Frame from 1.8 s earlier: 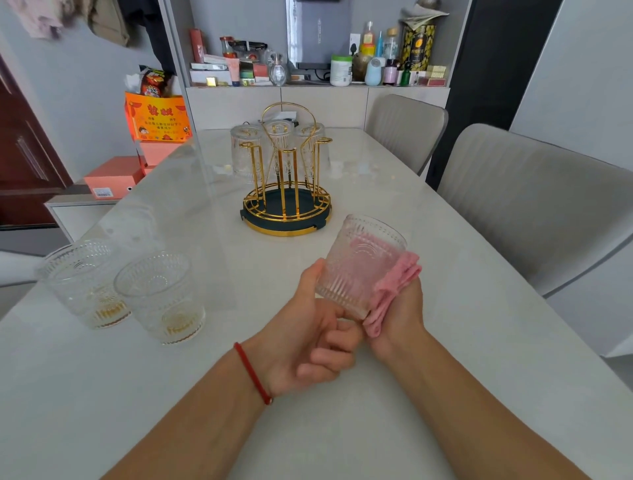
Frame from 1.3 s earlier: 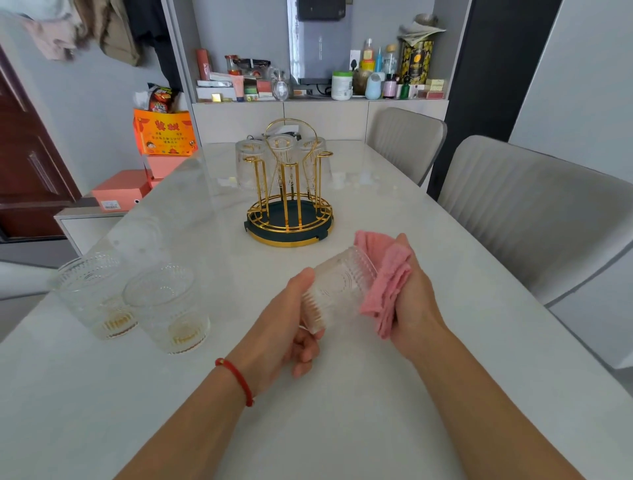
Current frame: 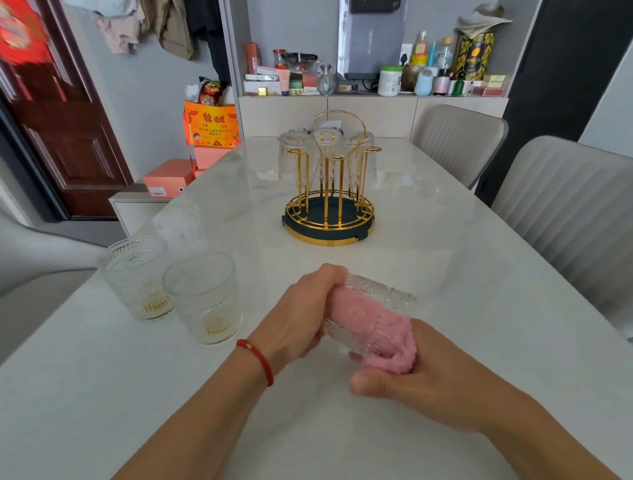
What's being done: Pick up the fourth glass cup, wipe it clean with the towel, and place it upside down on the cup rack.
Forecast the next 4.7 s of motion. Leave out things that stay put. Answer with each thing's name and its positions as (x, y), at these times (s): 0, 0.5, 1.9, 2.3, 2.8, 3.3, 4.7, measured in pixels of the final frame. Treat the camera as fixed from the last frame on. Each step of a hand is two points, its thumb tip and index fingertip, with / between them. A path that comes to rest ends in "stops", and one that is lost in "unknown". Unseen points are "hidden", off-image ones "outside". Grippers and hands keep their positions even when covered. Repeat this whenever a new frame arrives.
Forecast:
pink towel: (376, 330) (394, 332) (384, 339) (379, 353) (380, 358) (397, 337) (387, 339)
left hand: (337, 265)/(326, 300) (342, 265)/(336, 295) (321, 257)/(358, 263) (330, 270)/(355, 291) (339, 269)/(366, 297) (337, 274)/(372, 272) (329, 256)/(354, 279)
right hand: (346, 365)/(344, 361) (436, 274)/(355, 335) (430, 282)/(361, 321) (416, 299)/(390, 387) (400, 305)/(395, 390) (447, 277)/(370, 359) (419, 285)/(362, 368)

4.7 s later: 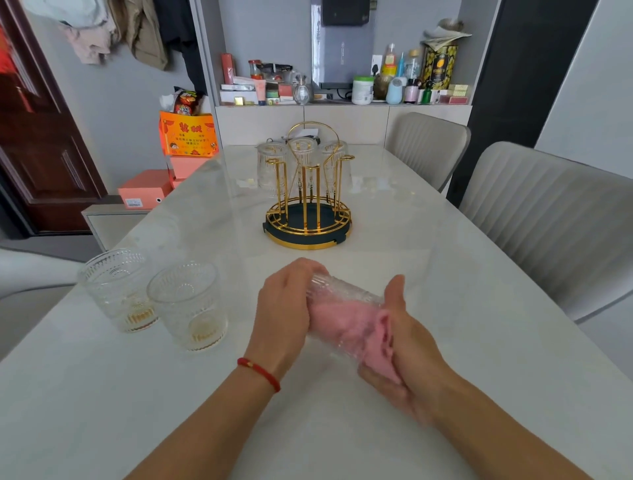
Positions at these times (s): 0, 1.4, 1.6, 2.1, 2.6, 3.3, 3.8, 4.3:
ribbed clear glass cup: (346, 316) (350, 313) (344, 317) (341, 326) (344, 319) (342, 317) (340, 311) (330, 297)
pink towel: (363, 332) (375, 324) (362, 337) (357, 348) (369, 336) (358, 336) (358, 329) (365, 319)
left hand: (308, 258)/(332, 278) (316, 269)/(341, 297) (310, 268)/(332, 286) (315, 280)/(340, 301) (317, 283)/(340, 300) (314, 273)/(329, 289) (306, 268)/(316, 285) (287, 263)/(306, 274)
right hand: (389, 280)/(342, 360) (406, 266)/(354, 350) (382, 281)/(360, 365) (374, 293)/(386, 383) (388, 272)/(362, 363) (377, 278)/(354, 374) (389, 269)/(368, 371) (342, 304)/(339, 319)

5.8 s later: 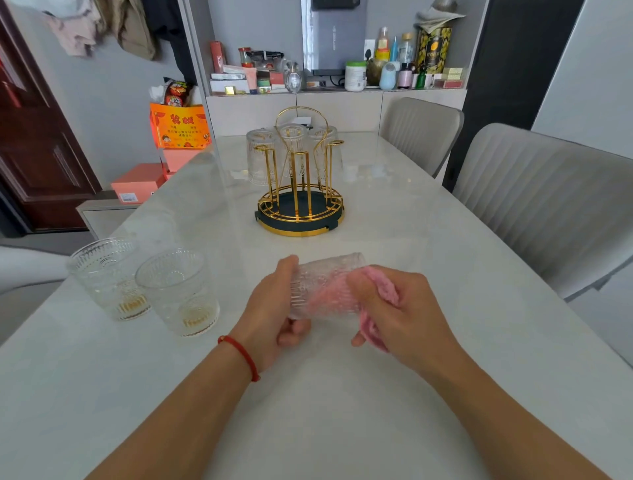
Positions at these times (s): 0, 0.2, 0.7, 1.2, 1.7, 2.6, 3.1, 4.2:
ribbed clear glass cup: (327, 286) (325, 281) (324, 280) (329, 276) (329, 284) (325, 292) (300, 265) (320, 287)
pink towel: (362, 297) (361, 301) (367, 298) (367, 298) (361, 296) (362, 311) (413, 252) (369, 288)
left hand: (293, 258)/(309, 287) (280, 245)/(297, 264) (295, 251)/(300, 237) (283, 240)/(303, 257) (294, 258)/(313, 285) (292, 246)/(301, 264) (261, 247)/(285, 262) (289, 248)/(315, 287)
right hand: (352, 270)/(348, 300) (350, 264)/(350, 309) (364, 259)/(350, 283) (354, 269)/(343, 298) (355, 274)/(346, 299) (354, 274)/(358, 310) (429, 221)/(391, 242) (366, 267)/(369, 295)

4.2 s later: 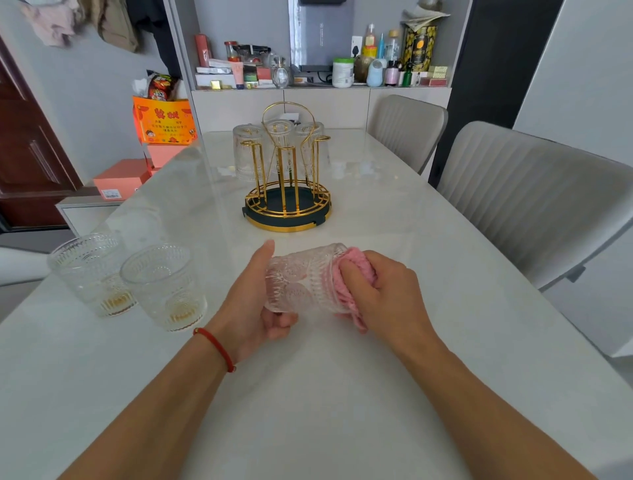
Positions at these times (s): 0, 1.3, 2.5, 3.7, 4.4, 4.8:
ribbed clear glass cup: (307, 280) (323, 277) (317, 269) (311, 276) (303, 251) (298, 258)
pink towel: (354, 280) (370, 278) (374, 272) (370, 272) (376, 265) (330, 274)
left hand: (276, 242)/(302, 280) (289, 249)/(294, 291) (283, 237)/(302, 282) (290, 248)/(307, 290) (280, 213)/(292, 238) (335, 260)/(306, 228)
right hand: (351, 260)/(354, 286) (360, 265)/(358, 273) (364, 254)/(357, 263) (365, 255)/(359, 251) (370, 251)/(371, 227) (333, 275)/(315, 233)

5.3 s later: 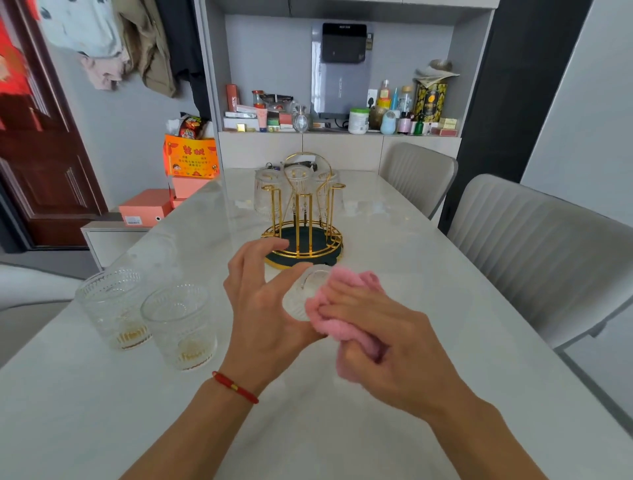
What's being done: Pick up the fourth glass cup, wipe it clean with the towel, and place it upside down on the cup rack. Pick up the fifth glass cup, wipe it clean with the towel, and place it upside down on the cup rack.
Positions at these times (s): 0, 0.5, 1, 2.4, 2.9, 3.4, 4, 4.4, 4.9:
ribbed clear glass cup: (309, 293) (317, 156) (266, 166) (271, 210) stops
ribbed clear glass cup: (181, 326) (181, 326) (181, 326) (181, 326) (181, 326) (273, 291) (325, 291) (344, 292) (346, 292)
pink towel: (346, 315) (383, 280) (361, 294) (274, 318) (278, 328) (316, 288) (351, 296) (374, 303) (372, 304)
left hand: (344, 312)/(318, 271) (333, 132)/(310, 130) (280, 145)/(251, 152) (263, 274)/(259, 277) (201, 343)/(147, 296) (298, 294)/(266, 265) (344, 320)/(317, 290) (327, 297)/(347, 302) (320, 282)/(336, 305)
right hand: (350, 329)/(323, 299) (403, 246)/(369, 256) (367, 272)/(354, 281) (294, 315)/(269, 315) (282, 314)/(276, 316) (333, 256)/(301, 255) (358, 253)/(348, 250) (382, 275)/(347, 276) (395, 271)/(344, 274)

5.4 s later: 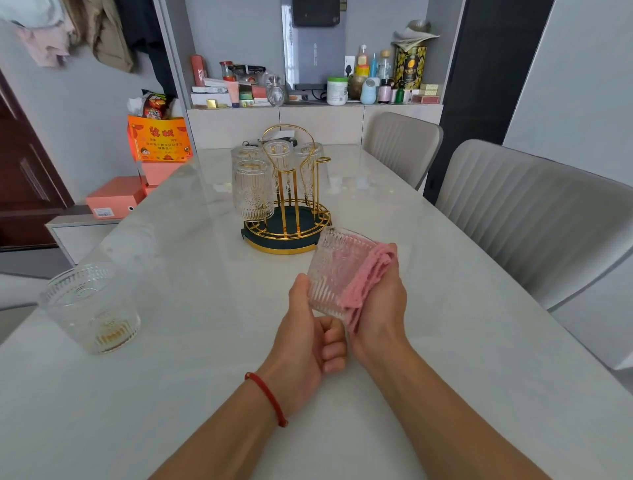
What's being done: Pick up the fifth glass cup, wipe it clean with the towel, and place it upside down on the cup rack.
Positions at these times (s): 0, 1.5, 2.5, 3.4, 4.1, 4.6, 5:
ribbed clear glass cup: (341, 273) (341, 282) (336, 278) (335, 280) (308, 297) (247, 292) (262, 315)
pink towel: (366, 281) (374, 293) (369, 296) (372, 297) (363, 274) (299, 303) (287, 324)
left hand: (304, 271)/(335, 320) (316, 273)/(334, 342) (313, 272)/(345, 325) (303, 270)/(327, 334) (285, 272)/(310, 322) (232, 256)/(249, 302) (256, 262)/(239, 311)
right hand: (389, 245)/(347, 245) (384, 265)/(349, 258) (374, 268)/(339, 262) (382, 266)/(346, 262) (361, 229)/(347, 233) (280, 305)/(280, 315) (256, 362)/(280, 375)

